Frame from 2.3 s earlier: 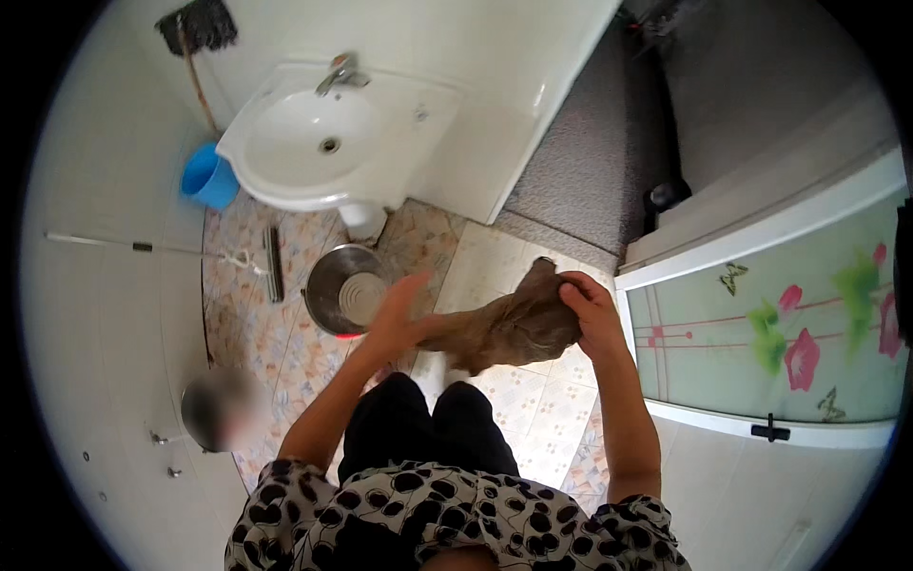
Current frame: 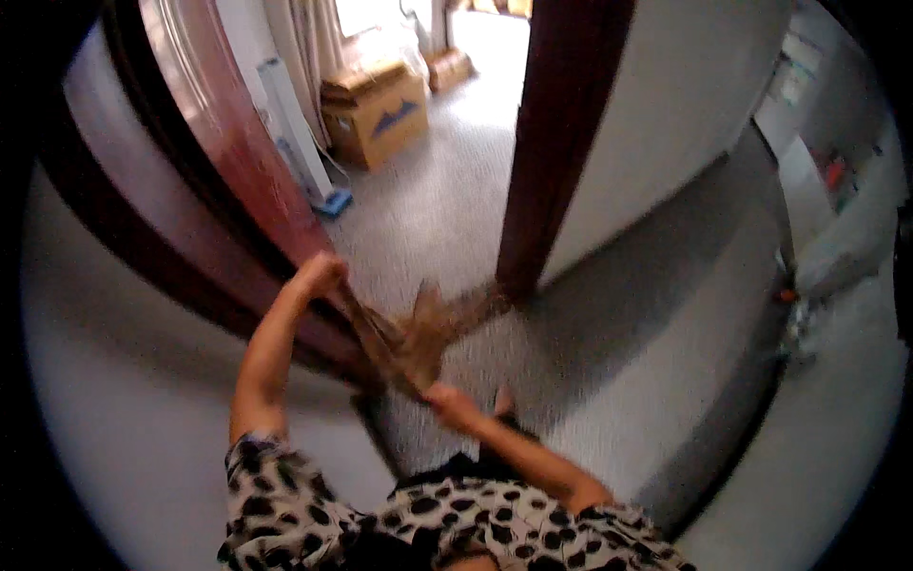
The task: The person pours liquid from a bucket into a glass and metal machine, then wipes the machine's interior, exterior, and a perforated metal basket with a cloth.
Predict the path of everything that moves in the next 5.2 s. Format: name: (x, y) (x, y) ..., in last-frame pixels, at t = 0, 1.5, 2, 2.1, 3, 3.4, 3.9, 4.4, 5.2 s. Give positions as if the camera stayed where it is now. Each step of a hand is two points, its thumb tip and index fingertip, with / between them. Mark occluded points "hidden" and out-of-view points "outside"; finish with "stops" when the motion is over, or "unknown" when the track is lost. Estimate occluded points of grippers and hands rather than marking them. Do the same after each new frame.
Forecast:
large brown cloth: (409, 343) (424, 53) (473, 9) (485, 2) outside outside outside outside hidden
left hand: (374, 269)/(380, 267) (369, 67)/(370, 68) (439, 19)/(439, 21) (455, 11)/(455, 12) outside outside outside outside (562, 90)/(564, 93)
right hand: (463, 372)/(458, 359) (443, 71)/(442, 72) (495, 45)/(494, 46) (507, 39)/(506, 39) outside outside (521, 18)/(523, 16) (508, 54)/(510, 57) (452, 91)/(453, 95)

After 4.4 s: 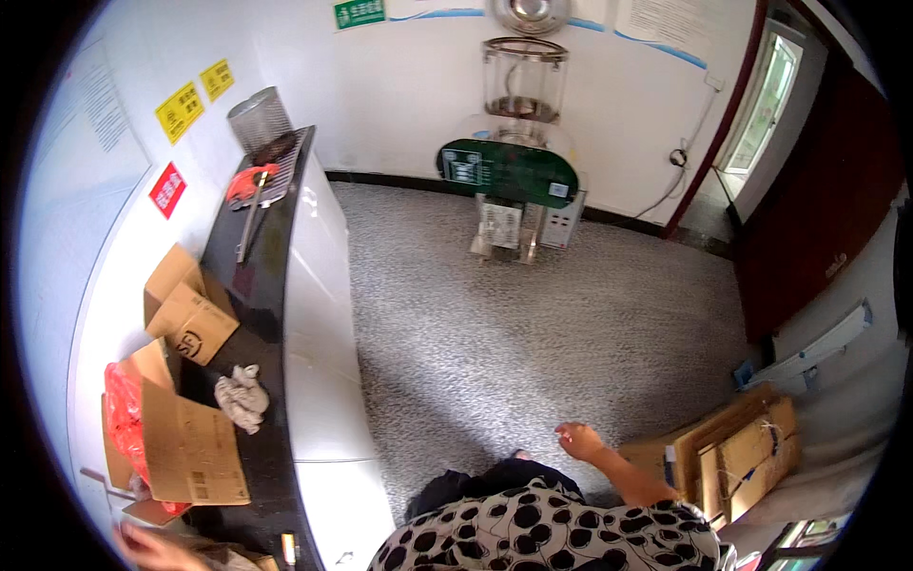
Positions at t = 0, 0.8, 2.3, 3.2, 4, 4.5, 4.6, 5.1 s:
left hand: (136, 493)/(125, 487) (609, 246)/(613, 241) (682, 169)/(680, 172) (749, 154)/(749, 156) (795, 201)/(794, 203) (806, 222)/(805, 222) (822, 230)/(821, 231) (816, 220)/(813, 220)
right hand: (562, 440)/(558, 434) (710, 390)/(708, 388) (744, 189)/(743, 192) (764, 173)/(765, 176) (802, 235)/(801, 238) (835, 269)/(835, 275) (839, 280)/(839, 286) (849, 309)/(850, 315)

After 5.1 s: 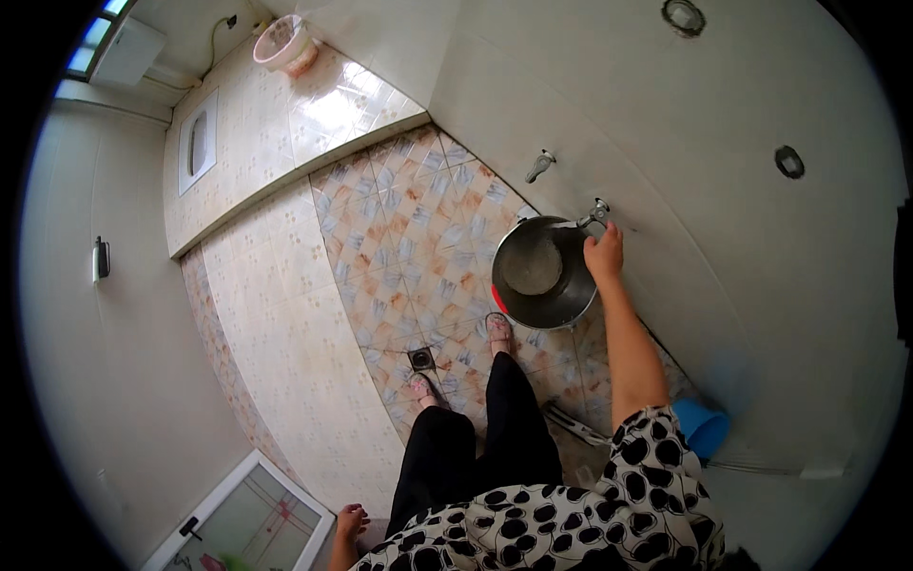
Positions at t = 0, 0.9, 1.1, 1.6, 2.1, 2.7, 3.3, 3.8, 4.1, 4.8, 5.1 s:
steel bucket with red handle: (545, 271) (547, 283) (550, 273) (491, 277) (302, 395) (288, 511) outside outside outside outside outside
left hand: (361, 506)/(362, 503) (429, 539)/(429, 537) (445, 533)/(447, 531) (473, 522)/(477, 519) (414, 532)/(416, 526) (422, 527)/(425, 523) outside outside outside outside outside
right hand: (590, 238)/(606, 223) (514, 327)/(523, 312) (557, 297)/(563, 297) (488, 269)/(492, 269) (287, 407)/(280, 401) (274, 517)/(274, 516) outside outside outside outside outside

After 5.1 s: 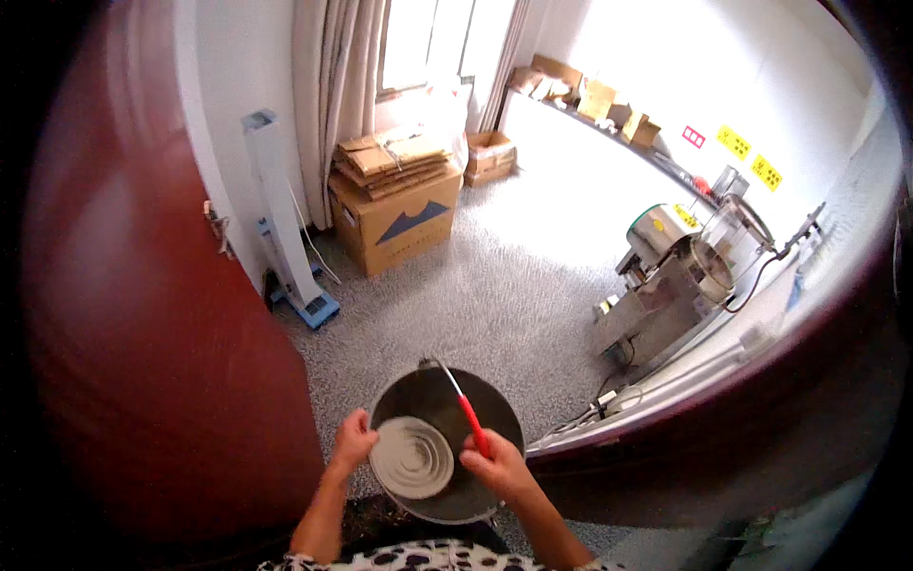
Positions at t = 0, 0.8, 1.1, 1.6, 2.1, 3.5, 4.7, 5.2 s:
steel bucket with red handle: (445, 444) (527, 230) (562, 211) (585, 170) (644, 141) (743, 157) (756, 169) (732, 138)
left hand: (376, 435)/(366, 432) (479, 231)/(473, 229) (516, 218)/(510, 215) (546, 195)/(550, 205) (592, 162)/(600, 171) (714, 114)/(713, 124) (775, 120)/(770, 123) (714, 104)/(712, 112)
right hand: (464, 460)/(469, 454) (540, 210)/(543, 214) (570, 189)/(574, 196) (602, 129)/(606, 131) (668, 98)/(673, 106) (794, 165)/(792, 173) (797, 214)/(795, 216) (785, 158)/(791, 165)

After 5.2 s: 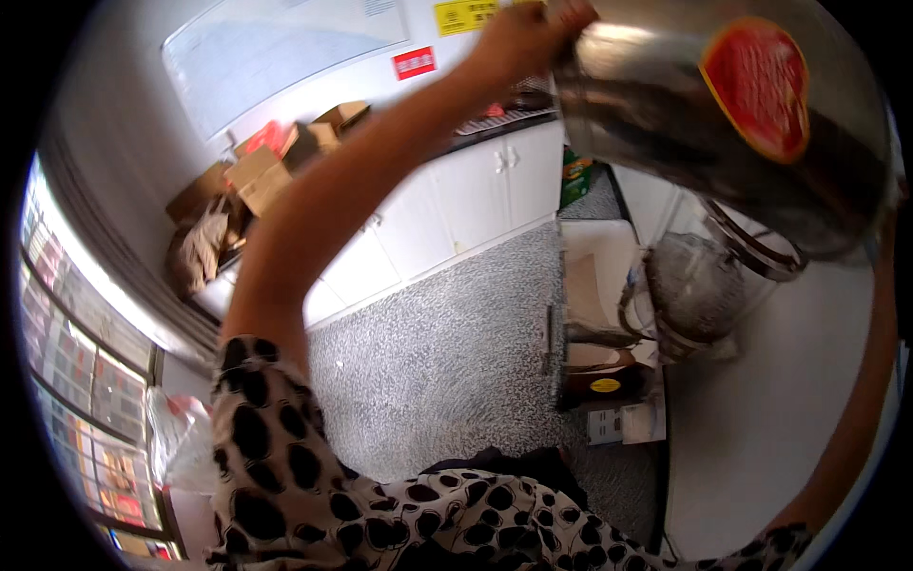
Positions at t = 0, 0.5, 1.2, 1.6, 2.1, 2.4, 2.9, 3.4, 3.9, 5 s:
steel bucket with red handle: (720, 121) (670, 476) (593, 561) (521, 486) (445, 334) (436, 273) (493, 250) (554, 245) (615, 249) (637, 262)
small beige rag: (314, 194) (314, 194) (314, 194) (314, 194) (314, 194) (314, 194) (311, 200) (420, 191) (548, 191) (631, 252)
left hand: (589, 21)/(565, 44) (532, 445)/(541, 434) (370, 468)/(368, 469) (352, 491)/(353, 494) (334, 367)/(333, 365) (330, 262)/(324, 251) (312, 214)/(301, 203) (398, 219)/(397, 220) (525, 192)/(534, 203) (615, 252)/(618, 266)

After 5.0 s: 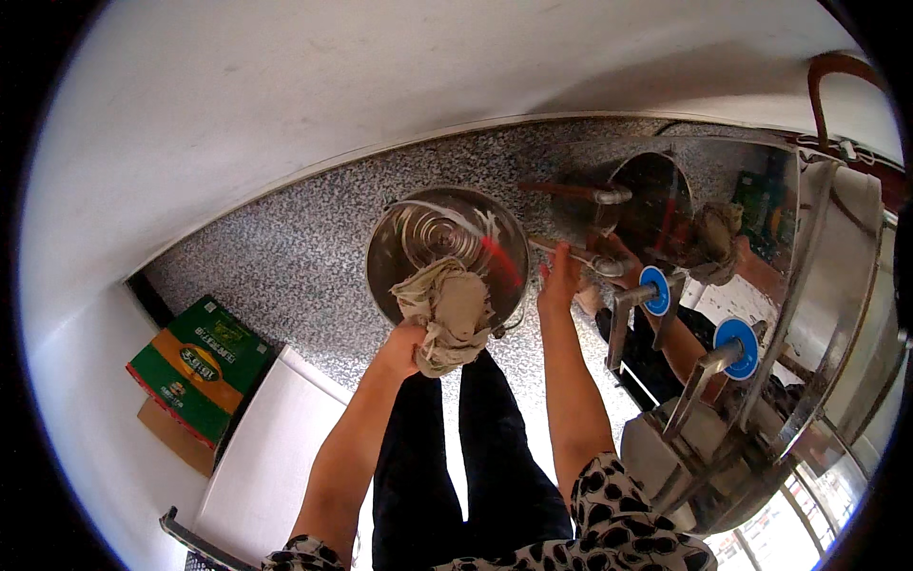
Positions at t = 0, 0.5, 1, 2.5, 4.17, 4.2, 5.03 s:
small beige rag: (445, 314) (434, 335) (359, 337) (512, 501) (876, 320) (882, 310) hidden
left hand: (435, 337)/(448, 304) (426, 352)/(434, 323) (351, 330)/(327, 314) (477, 481)/(507, 428) unknown
right hand: (565, 243)/(564, 244) (564, 242)/(556, 243) (566, 239)/(555, 243) (497, 445)/(505, 395) (827, 271)/(826, 253) (834, 265)/(832, 247) (857, 264)/(851, 240)

